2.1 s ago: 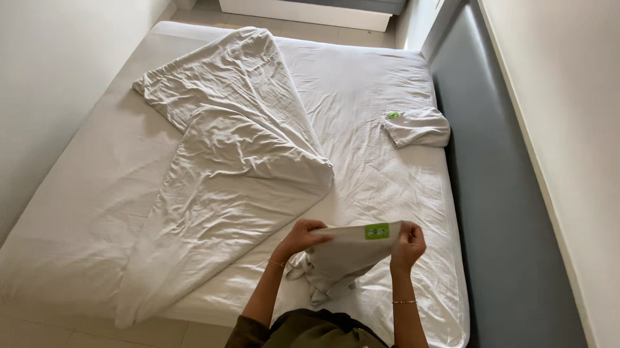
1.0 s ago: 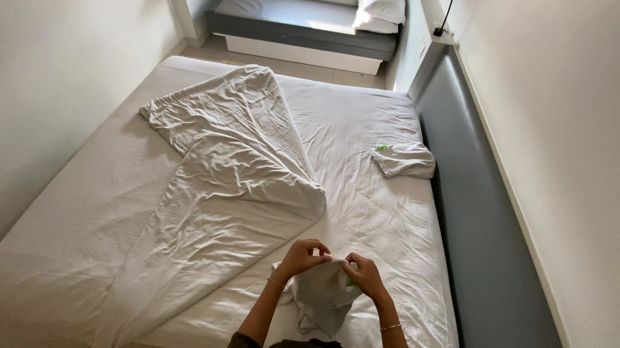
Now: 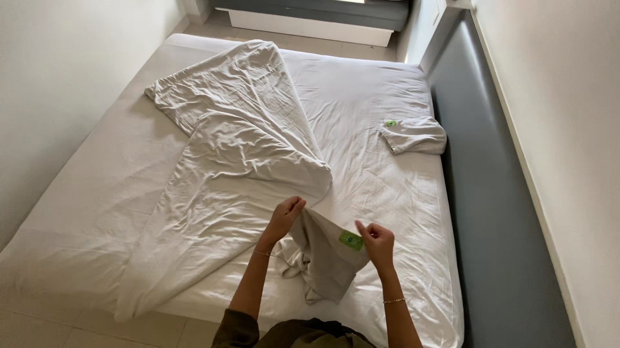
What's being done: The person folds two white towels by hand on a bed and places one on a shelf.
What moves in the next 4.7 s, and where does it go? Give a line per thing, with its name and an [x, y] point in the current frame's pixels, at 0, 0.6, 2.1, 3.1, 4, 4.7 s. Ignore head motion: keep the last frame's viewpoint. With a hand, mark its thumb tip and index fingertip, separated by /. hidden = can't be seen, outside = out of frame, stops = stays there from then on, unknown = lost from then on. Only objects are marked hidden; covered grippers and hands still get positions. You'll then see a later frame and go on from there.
white towel with green label: [326, 253] [323, 257] [336, 259] [335, 264] [318, 271] [311, 252]
left hand: [305, 204]/[305, 212] [303, 200]/[304, 212] [337, 235]/[337, 236] [335, 240]/[319, 247] [355, 254]/[333, 257] [359, 264]/[332, 263]
right hand: [357, 223]/[362, 237] [347, 250]/[348, 244] [382, 217]/[379, 221] [348, 242]/[347, 240] [327, 245]/[325, 242] [339, 242]/[332, 239]

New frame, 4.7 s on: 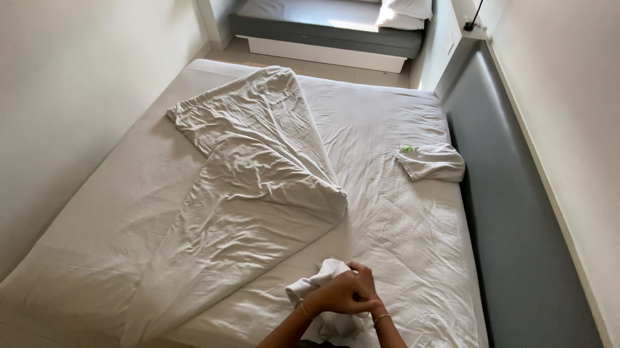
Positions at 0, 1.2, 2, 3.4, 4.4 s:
white towel with green label: [325, 285] [339, 289] [329, 283] [339, 295] [343, 275]
left hand: [378, 304]/[349, 302] [338, 261]/[334, 260] [283, 270]/[280, 264] [346, 256]/[351, 258] [355, 223]/[355, 214]
right hand: [353, 274]/[345, 270] [360, 258]/[359, 259] [370, 254]/[369, 254] [358, 256]/[365, 258] [369, 214]/[368, 213]

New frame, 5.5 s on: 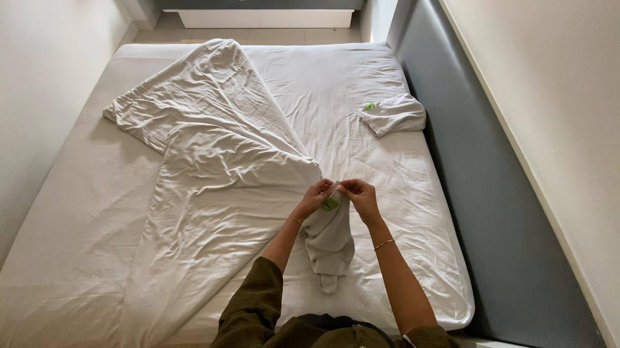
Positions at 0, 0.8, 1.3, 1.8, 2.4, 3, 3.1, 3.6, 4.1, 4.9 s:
white towel with green label: [329, 239] [334, 243] [334, 242] [332, 242] [328, 231] [330, 233] [329, 229] [332, 246] [332, 251] [333, 240]
left hand: [336, 189]/[337, 186] [346, 201]/[345, 200] [343, 197]/[343, 197] [342, 191]/[340, 190] [330, 179]/[324, 179] [325, 170]/[325, 174] [319, 170]/[320, 174] [309, 193]/[312, 196] [336, 212]/[327, 202] [329, 192]/[323, 196]
right hand: [335, 188]/[338, 184] [345, 195]/[348, 194] [345, 195]/[349, 195] [341, 199]/[343, 203] [352, 201]/[346, 208] [349, 201]/[345, 208] [357, 197]/[351, 204] [338, 215]/[341, 212] [336, 214]/[339, 216] [350, 219]/[348, 225]

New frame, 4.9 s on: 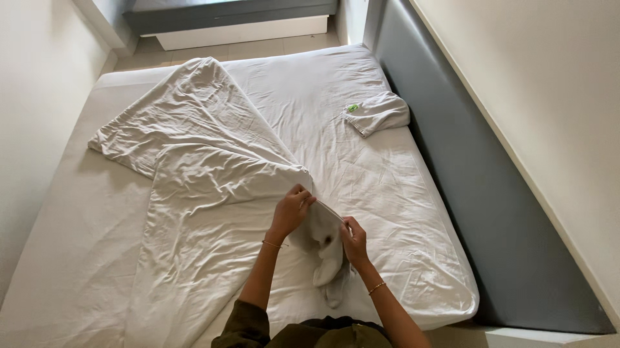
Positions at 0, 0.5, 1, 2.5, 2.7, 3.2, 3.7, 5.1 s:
left hand: [315, 197]/[309, 202] [309, 188]/[304, 197] [312, 191]/[310, 200] [300, 191]/[299, 201] [299, 191]/[297, 200] [321, 211]/[314, 192] [339, 218]/[333, 215] [324, 205]/[319, 205]
right hand: [340, 221]/[339, 228] [338, 215]/[338, 221] [336, 223]/[334, 225] [356, 213]/[352, 212] [354, 213]/[353, 207] [348, 217]/[344, 222] [346, 220]/[347, 216] [325, 232]/[325, 232]

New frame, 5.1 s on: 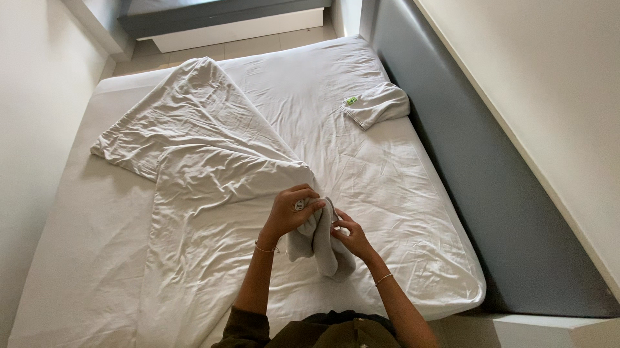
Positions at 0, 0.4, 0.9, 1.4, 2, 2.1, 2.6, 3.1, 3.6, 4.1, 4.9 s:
white towel with green label: [319, 240] [323, 239] [328, 236] [323, 238] [325, 247] [326, 251] [317, 249] [327, 240] [322, 241] [329, 240] [329, 247]
left hand: [324, 201]/[319, 201] [321, 202]/[317, 201] [328, 205]/[323, 203] [312, 207]/[308, 205] [325, 223]/[321, 219] [325, 227]/[321, 222] [317, 206]/[315, 205] [325, 205]/[324, 202] [321, 198]/[318, 199] [310, 203]/[307, 203] [335, 223]/[330, 216]
right hand: [327, 228]/[327, 228] [345, 214]/[343, 217] [351, 219]/[353, 217] [356, 224]/[357, 227] [336, 230]/[333, 229] [330, 235]/[329, 234] [326, 224]/[319, 214] [331, 213]/[334, 212] [331, 221]/[332, 219] [347, 213]/[349, 214] [338, 228]/[343, 217]

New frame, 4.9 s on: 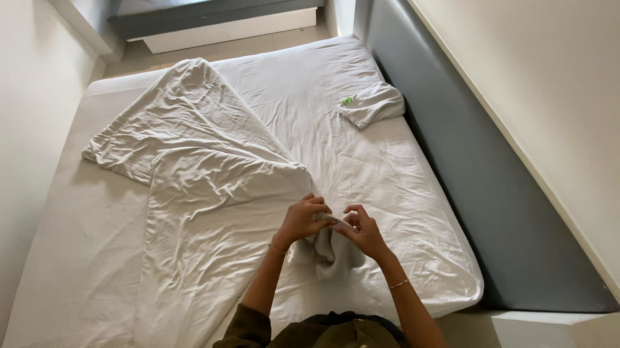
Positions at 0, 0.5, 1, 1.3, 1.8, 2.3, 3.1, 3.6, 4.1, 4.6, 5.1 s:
white towel with green label: [327, 248] [328, 240] [325, 231] [326, 234] [338, 246] [338, 246] [340, 252] [339, 251] [340, 248] [335, 242] [331, 242]
left hand: [333, 224]/[328, 217] [317, 207]/[311, 204] [303, 199]/[295, 198] [303, 208]/[293, 210] [351, 227]/[351, 215] [351, 223]/[343, 221] [344, 219]/[342, 231] [344, 229]/[342, 229] [342, 225]/[339, 219] [282, 239]/[283, 229] [277, 231]/[277, 228]
right hand: [336, 230]/[341, 218] [352, 233]/[352, 235] [375, 219]/[380, 215] [381, 215]/[380, 213] [353, 216]/[348, 220] [356, 212]/[354, 214] [346, 218]/[347, 219] [344, 224]/[347, 222] [354, 214]/[358, 211] [411, 198]/[410, 195] [411, 197]/[407, 196]

